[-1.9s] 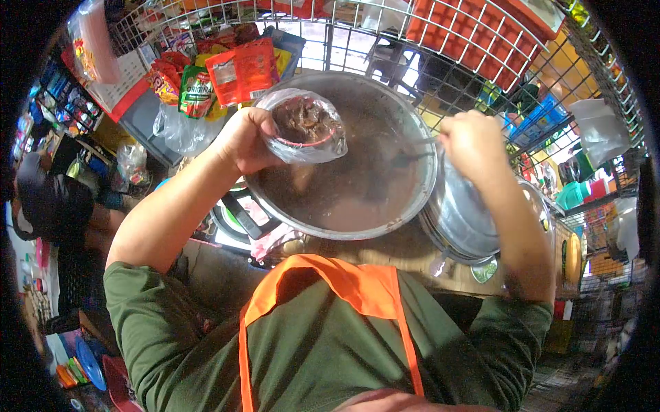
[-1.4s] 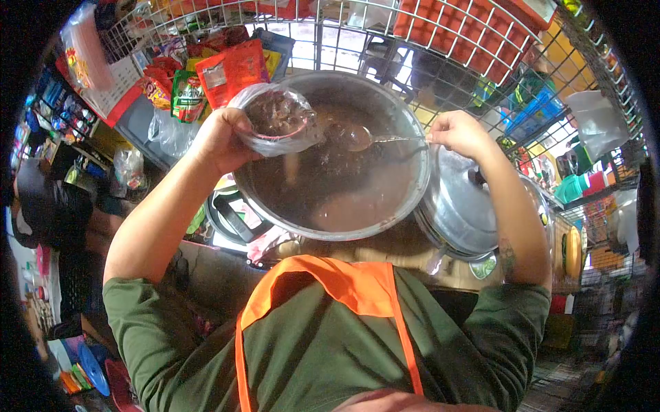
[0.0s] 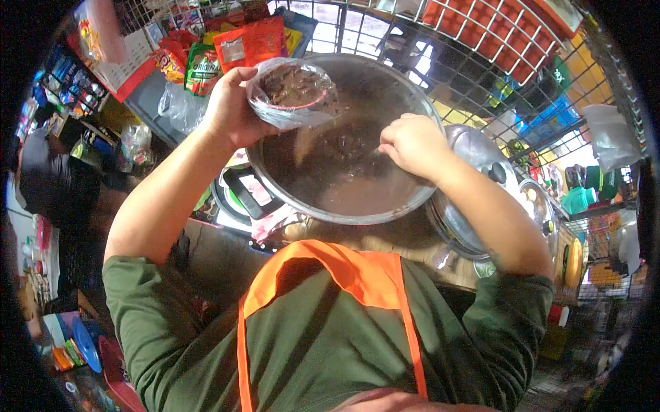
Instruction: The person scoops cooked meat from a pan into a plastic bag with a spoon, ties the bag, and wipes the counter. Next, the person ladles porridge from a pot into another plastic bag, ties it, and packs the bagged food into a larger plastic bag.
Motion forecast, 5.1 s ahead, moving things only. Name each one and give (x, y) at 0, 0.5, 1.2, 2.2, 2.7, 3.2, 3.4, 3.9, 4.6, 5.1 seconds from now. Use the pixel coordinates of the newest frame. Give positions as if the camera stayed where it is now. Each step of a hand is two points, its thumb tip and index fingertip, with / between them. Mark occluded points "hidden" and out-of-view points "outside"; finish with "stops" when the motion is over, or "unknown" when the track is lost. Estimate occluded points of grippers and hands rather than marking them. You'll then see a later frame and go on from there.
metal serving spoon: (369, 153) (363, 163) (397, 89) (414, 144) (399, 94) (419, 46) (426, 114) (414, 192) (414, 196) hidden
small red bowl: (290, 91) (288, 91) (310, 103) (303, 103) (314, 106) (312, 105) (307, 104) (298, 115) (344, 199) (458, 340)
small clear plastic bag of porridge: (293, 94) (289, 93) (310, 107) (304, 106) (315, 109) (315, 106) (311, 105) (302, 108) (345, 166) (435, 283)
left hand: (257, 69)/(294, 68) (252, 67)/(286, 67) (283, 69)/(319, 78) (267, 61)/(312, 73) (280, 62)/(323, 76) (273, 61)/(324, 72) (266, 60)/(320, 71) (243, 62)/(306, 73) (286, 95)/(354, 118) (431, 222)/(462, 250)
right hand: (387, 147)/(392, 145) (416, 148)/(420, 145) (463, 100)/(470, 102) (447, 140)/(454, 139) (469, 108)/(477, 110) (522, 90)/(537, 93) (516, 148)/(523, 149) (431, 214)/(429, 208) (448, 220)/(445, 214) (476, 302)/(464, 294)

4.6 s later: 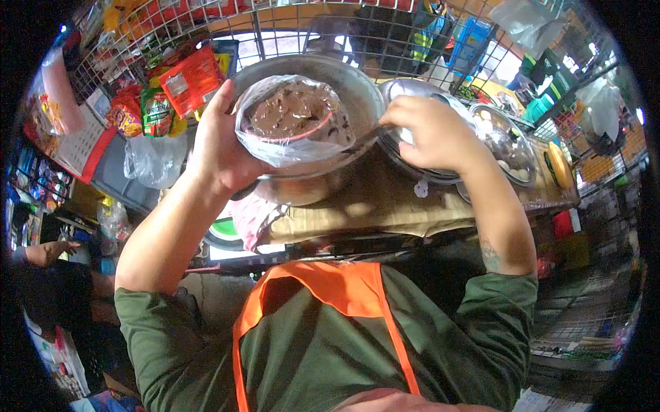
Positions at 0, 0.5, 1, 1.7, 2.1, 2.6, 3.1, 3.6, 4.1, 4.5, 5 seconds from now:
small red bowl: (292, 117) (456, 200) (396, 228) (395, 226) (395, 224) (395, 224) (375, 191) (383, 188) (390, 185) (390, 185) hidden
small clear plastic bag of porridge: (294, 121) (417, 190) (400, 215) (386, 194) (406, 175) (404, 184) (420, 161) (522, 164) (535, 224) (544, 223) (557, 225)
left hand: (230, 81)/(287, 83) (378, 125)/(423, 147) (361, 188)/(389, 198) (356, 205)/(352, 204) (394, 170)/(390, 170) (397, 167)/(390, 158) (364, 210)/(364, 187) (488, 209)/(482, 140) (531, 232)/(528, 232) (557, 223)/(555, 227) (565, 230)/(562, 232)
right hand: (401, 135)/(396, 132) (469, 198)/(453, 198) (453, 200)/(448, 199) (421, 168)/(418, 169) (428, 144)/(425, 146) (401, 177)/(408, 172) (440, 120)/(444, 114) (556, 134)/(560, 130) (559, 206)/(561, 204) (568, 225)/(573, 202) (575, 231)/(573, 237)

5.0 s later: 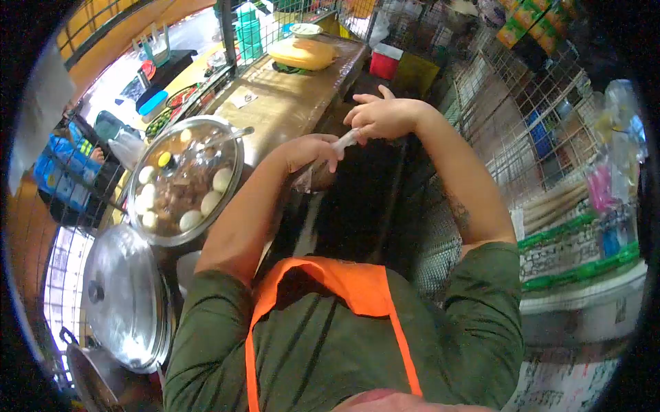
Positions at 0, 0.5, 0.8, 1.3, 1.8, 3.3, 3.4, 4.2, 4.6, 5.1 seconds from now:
small clear plastic bag of porridge: (322, 170) (346, 118) (338, 103) (341, 63) (285, 118) (279, 141) (280, 144) (271, 140) (272, 146) (272, 146)
left hand: (342, 155)/(343, 159) (356, 107)/(352, 109) (351, 87)/(344, 86) (329, 39)/(329, 43) (281, 106)/(274, 111) (270, 132)/(267, 128) (272, 135)/(270, 131) (262, 128)/(257, 129) (284, 160)/(282, 154) outside
right hand: (358, 140)/(368, 143) (393, 88)/(391, 89) (381, 78)/(377, 78) (308, 76)/(304, 80) (295, 94)/(293, 95) (279, 114)/(271, 111) (280, 120)/(269, 114) (281, 109)/(274, 106) (299, 25)/(299, 9) outside

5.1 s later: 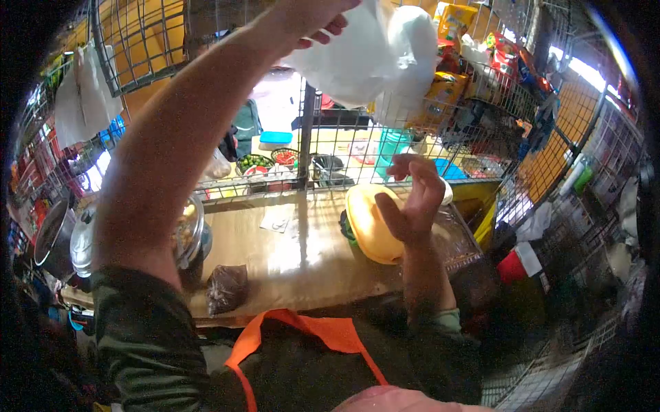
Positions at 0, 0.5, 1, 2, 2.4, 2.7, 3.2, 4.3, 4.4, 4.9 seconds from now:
small clear plastic bag of porridge: (227, 288) (227, 288) (227, 288) (227, 288) (227, 288) (227, 288) (227, 288) (227, 283) (229, 283) (196, 294)
white plastic carrier bag: (340, 54) (351, 56) (290, 192) (282, 272) (267, 267) (273, 254) (281, 279) (253, 268) (254, 263) (246, 259)
left hand: (358, 4)/(338, 27) outside/(340, 2) (282, 224)/(279, 228) (277, 265)/(271, 258) (269, 259)/(259, 264) (252, 256)/(248, 259) (273, 276)/(278, 265) (218, 295)/(212, 285) (216, 292)/(212, 286) (197, 274)/(193, 273)
right hand: (376, 195)/(410, 164) (453, 199)/(473, 168) (392, 222)/(388, 173) (275, 240)/(276, 201) (247, 241)/(265, 197) (275, 201)/(289, 175) (270, 237)/(274, 210) (262, 266)/(255, 228) (258, 250)/(258, 223) (252, 237)/(253, 209)

